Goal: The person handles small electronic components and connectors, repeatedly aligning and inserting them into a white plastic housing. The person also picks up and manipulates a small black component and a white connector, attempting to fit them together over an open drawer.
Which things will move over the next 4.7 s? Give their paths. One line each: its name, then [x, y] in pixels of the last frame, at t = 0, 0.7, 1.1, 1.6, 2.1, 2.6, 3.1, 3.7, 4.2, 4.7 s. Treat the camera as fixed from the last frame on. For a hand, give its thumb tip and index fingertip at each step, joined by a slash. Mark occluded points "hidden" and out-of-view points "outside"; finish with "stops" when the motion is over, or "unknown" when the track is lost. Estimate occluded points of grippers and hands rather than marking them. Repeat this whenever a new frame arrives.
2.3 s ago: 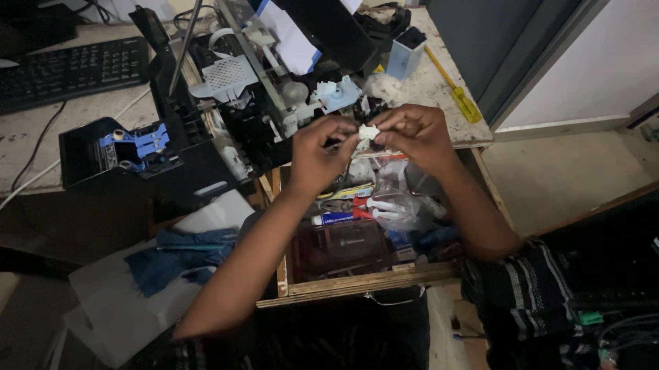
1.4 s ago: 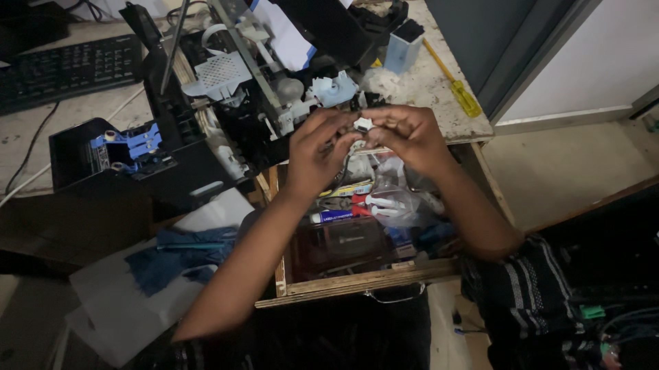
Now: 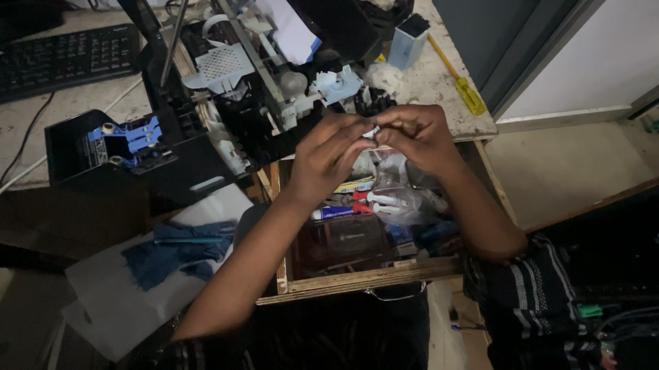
small white plastic connector: [371, 133] [357, 120] [362, 122] [364, 126] [369, 128] [382, 127] [369, 134] [363, 133] [363, 132] [358, 130]
left hand: [373, 145]/[369, 124] [352, 126]/[350, 110] [356, 128]/[355, 111] [355, 125]/[353, 105] [357, 134]/[356, 105] [357, 144]/[351, 116] [356, 141]/[350, 120] [350, 139]/[347, 121] stops
right hand: [380, 133]/[373, 121] [362, 138]/[364, 115] [359, 134]/[365, 122] [359, 136]/[369, 118] [362, 138]/[371, 120] [379, 140]/[385, 118] [378, 150]/[375, 132] [364, 151]/[365, 128] [369, 150]/[366, 126] [372, 143]/[366, 128]

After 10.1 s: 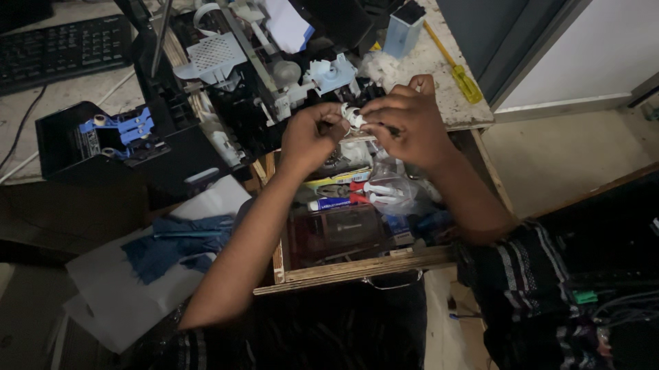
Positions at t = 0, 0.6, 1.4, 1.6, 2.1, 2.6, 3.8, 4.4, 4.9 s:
right hand: [368, 130]/[368, 125] [370, 128]/[360, 124] [372, 125]/[367, 123] [369, 128]/[367, 124] [372, 125]/[368, 124] [369, 127]/[367, 122] [367, 127]/[355, 112] [359, 126]/[356, 112] [367, 122]/[363, 115]

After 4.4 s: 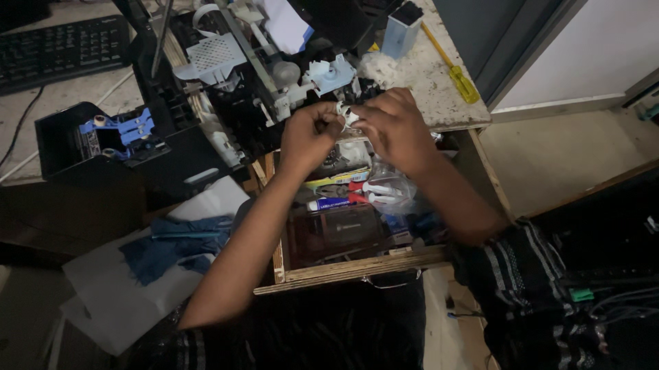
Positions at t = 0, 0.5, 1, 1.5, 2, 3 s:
left hand: [341, 122]/[342, 117] [344, 124]/[347, 122] [348, 119]/[348, 124] [347, 117]/[346, 125] [347, 112]/[351, 107] [348, 107]/[339, 120]
right hand: [356, 126]/[353, 112] [365, 122]/[360, 115] [369, 122]/[362, 117] [364, 121]/[363, 111] stops

